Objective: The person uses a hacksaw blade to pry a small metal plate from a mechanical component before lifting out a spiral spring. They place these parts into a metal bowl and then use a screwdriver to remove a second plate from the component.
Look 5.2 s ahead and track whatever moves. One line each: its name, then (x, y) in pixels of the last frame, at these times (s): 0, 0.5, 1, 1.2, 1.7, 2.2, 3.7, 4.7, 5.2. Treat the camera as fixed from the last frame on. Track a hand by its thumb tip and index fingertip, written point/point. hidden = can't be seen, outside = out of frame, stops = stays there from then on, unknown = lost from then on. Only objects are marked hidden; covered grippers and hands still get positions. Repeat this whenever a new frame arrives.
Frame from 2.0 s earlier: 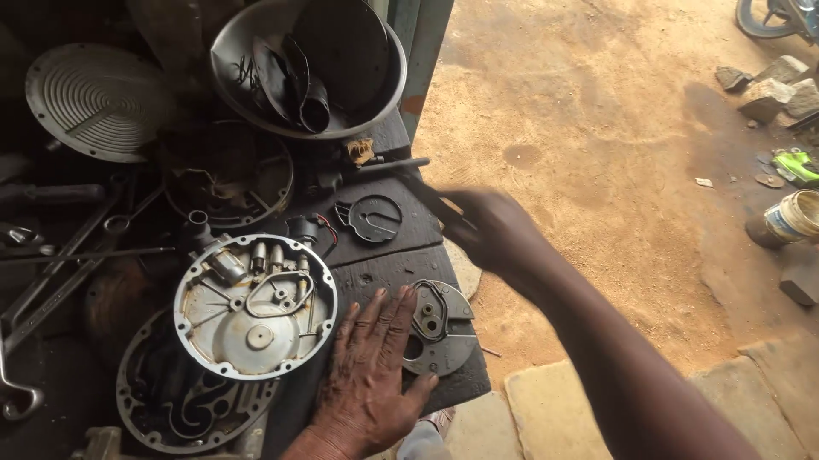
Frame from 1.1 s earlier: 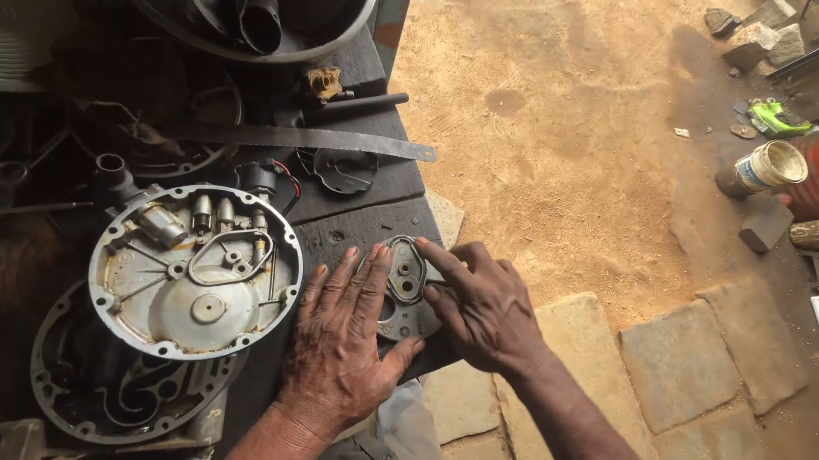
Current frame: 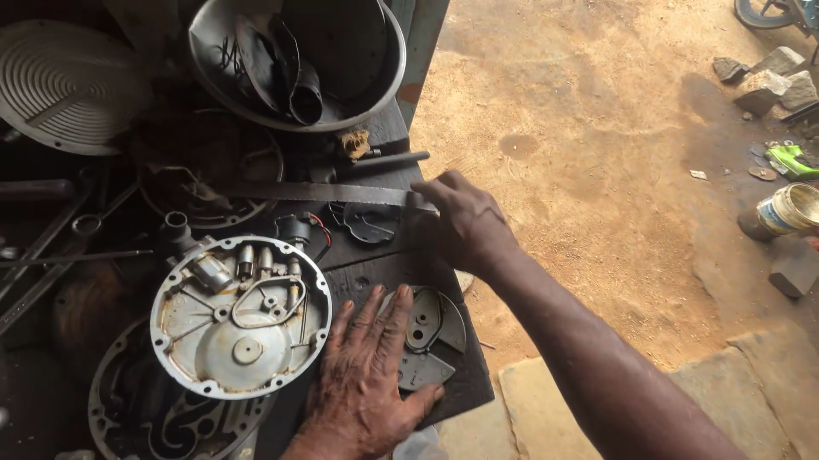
hacksaw blade: (326, 193) (343, 205) (674, 303) (638, 356) (614, 378) (546, 386) (589, 306) (583, 326) (584, 360)
small grooved metal plate with a slot: (424, 337) (429, 341) (421, 333) (424, 335) (422, 333) (423, 333) (411, 329) stops
left hand: (438, 392)/(402, 282) (438, 390)/(401, 285) (437, 384)/(397, 279) (440, 387)/(399, 280) (442, 384)/(401, 280) (446, 383)/(399, 286) (438, 384)/(371, 285) stops
right hand: (419, 220)/(413, 189) (439, 222)/(446, 226) (500, 307)/(500, 288) (475, 302)/(492, 287) (456, 296)/(473, 287) (452, 301)/(460, 295) (428, 297)/(446, 283) (421, 311)/(437, 300) (418, 325)/(433, 315)

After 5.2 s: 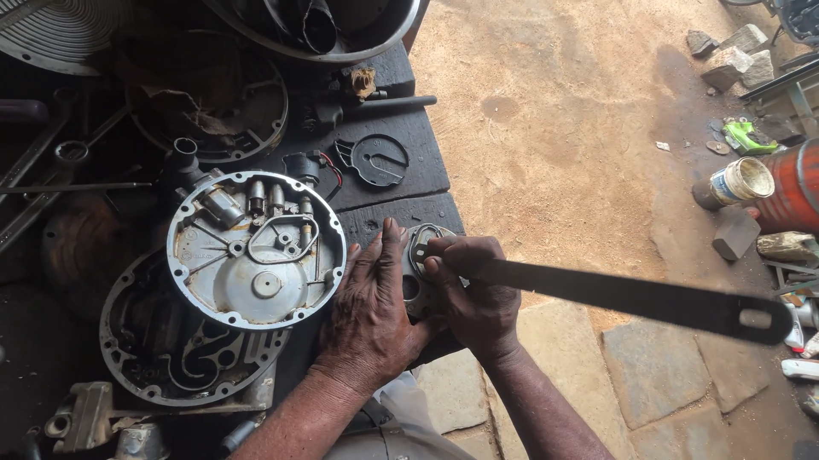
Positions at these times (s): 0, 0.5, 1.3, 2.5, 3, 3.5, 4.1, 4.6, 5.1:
hacksaw blade: (608, 291) (602, 342) (627, 347) (603, 366) (624, 228) (526, 237) (518, 188) (508, 189) (490, 184)
small grooved metal plate with a slot: (422, 266) (428, 263) (429, 265) (430, 262) (439, 269) (445, 262) stops
left hand: (448, 318)/(384, 219) (444, 324)/(386, 220) (433, 314)/(388, 221) (437, 315)/(386, 222) (443, 320)/(395, 227) (413, 258)/(403, 192) (423, 272)/(421, 248) (424, 277)/(427, 251) (423, 277)/(418, 258)
right hand: (433, 264)/(449, 254) (437, 277)/(447, 269) (458, 291)/(475, 272) (451, 286)/(458, 274) (507, 265)/(502, 252) (497, 288)/(486, 283) (493, 277)/(481, 270) (492, 278)/(484, 270) (495, 277)/(490, 273)

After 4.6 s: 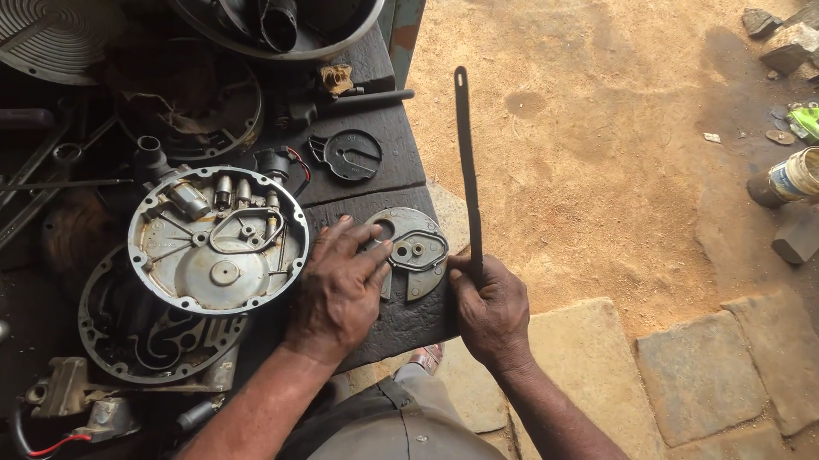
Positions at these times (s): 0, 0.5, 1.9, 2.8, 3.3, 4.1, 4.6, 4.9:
hacksaw blade: (470, 181) (451, 177) (566, 303) (521, 315) (500, 345) (478, 296) (552, 252) (539, 249)
small grooved metal plate with a slot: (403, 252) (406, 249) (387, 241) (376, 234) (382, 234) (392, 244) stops
left hand: (387, 269)/(390, 244) (386, 269)/(382, 251) (374, 274)/(373, 249) (367, 275)/(368, 247) (372, 277)/(372, 244) (386, 292)/(382, 252) (395, 283)/(382, 245) (400, 287)/(382, 248)
right hand: (455, 269)/(450, 263) (459, 269)/(456, 265) (405, 255)/(427, 246) (392, 251)/(411, 243) (387, 253)/(393, 247) (402, 256)/(404, 246) (421, 231)/(423, 219) (415, 240)/(417, 228)

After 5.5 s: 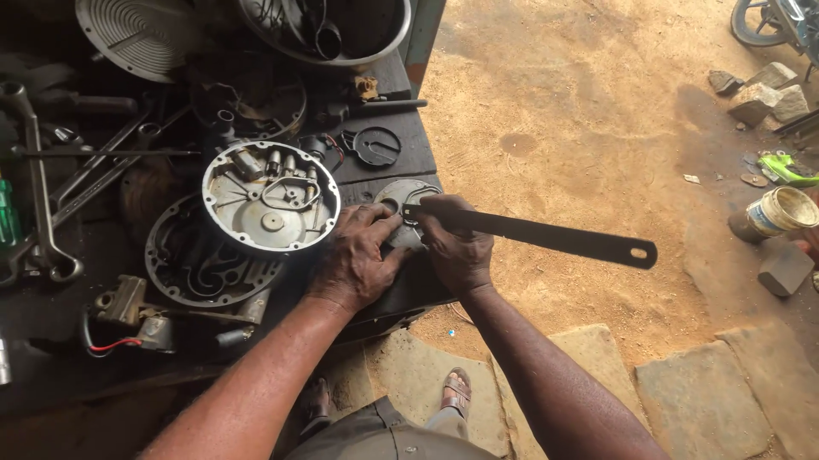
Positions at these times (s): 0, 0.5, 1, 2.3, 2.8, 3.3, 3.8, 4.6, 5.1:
hacksaw blade: (527, 231) (523, 239) (517, 237) (562, 227) (561, 226) (552, 222) (584, 213) (569, 138) (565, 133)
small grooved metal plate with a slot: (404, 213) (408, 212) (405, 212) (411, 213) (412, 214) (407, 212) (413, 212) (412, 209) (423, 220)
left hand: (413, 246)/(399, 217) (411, 248)/(400, 219) (411, 241)/(394, 217) (411, 253)/(399, 210) (411, 256)/(402, 213) (405, 259)/(398, 212) (409, 253)/(410, 216) (408, 253)/(410, 219) (415, 263)/(408, 218)
right hand: (420, 215)/(422, 204) (422, 215)/(423, 209) (421, 215)/(422, 209) (440, 205)/(443, 199) (441, 208)/(444, 202) (435, 209)/(440, 201) (468, 206)/(468, 200) (465, 182)/(464, 178) (459, 179)/(456, 178)

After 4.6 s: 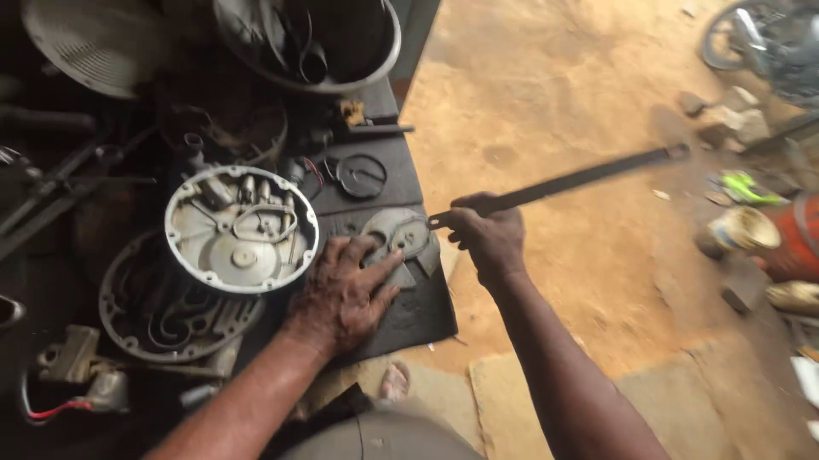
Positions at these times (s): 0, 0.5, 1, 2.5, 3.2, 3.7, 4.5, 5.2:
hacksaw blade: (561, 183) (563, 177) (364, 57) (272, 132) stops
small grooved metal plate with a slot: (399, 245) (410, 257) (410, 257) (471, 209) (360, 273) (375, 283) (343, 240) (341, 236)
round silver housing with valves: (241, 229) (241, 229) (241, 229) (331, 248) (331, 225) (331, 225) (334, 248) (335, 243)
left hand: (395, 292)/(397, 256) (403, 302)/(395, 254) (404, 307)/(396, 257) (289, 224)/(293, 230) (309, 265)/(325, 251) (337, 279)/(320, 242) (292, 222)/(250, 174) (313, 213)/(267, 166)
right hand: (452, 215)/(451, 210) (446, 213)/(443, 211) (408, 153)/(390, 132) (516, 228)/(509, 214) (402, 253)/(403, 238) (357, 365)/(414, 236) (321, 299)/(373, 196) (317, 292)/(380, 198)

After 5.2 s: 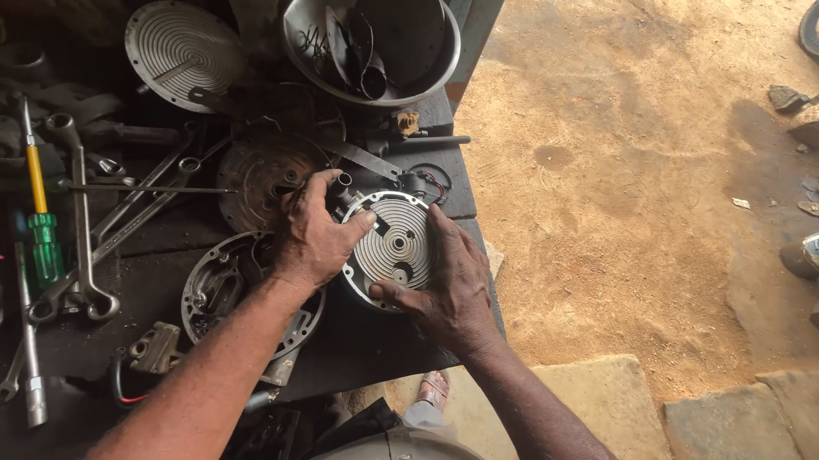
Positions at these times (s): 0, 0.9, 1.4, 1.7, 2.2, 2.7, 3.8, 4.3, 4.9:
small grooved metal plate with a slot: (395, 243) (470, 259) (482, 285) (491, 285) (506, 288) (475, 283) (452, 263) stops
round silver housing with valves: (390, 250) (470, 268) (479, 293) (481, 294) (498, 297) (469, 292) (452, 264) stops
rusty brown disc: (270, 183) (270, 183) (270, 183) (377, 256) (333, 215) (278, 198) stops
left hand: (372, 219)/(333, 173) (407, 244)/(391, 233) (427, 285)/(414, 258) (353, 224)/(322, 194) (294, 190)/(278, 181) (435, 285)/(409, 226) (416, 303)/(417, 228) (424, 297)/(424, 224) (417, 291)/(427, 220)
right hand: (370, 295)/(436, 209) (516, 270)/(529, 228) (527, 276)/(513, 259) (526, 277)/(511, 259) (543, 275)/(526, 256) (523, 271)/(510, 254) (466, 312)/(491, 249) (463, 311)/(488, 250) (457, 313)/(488, 250)

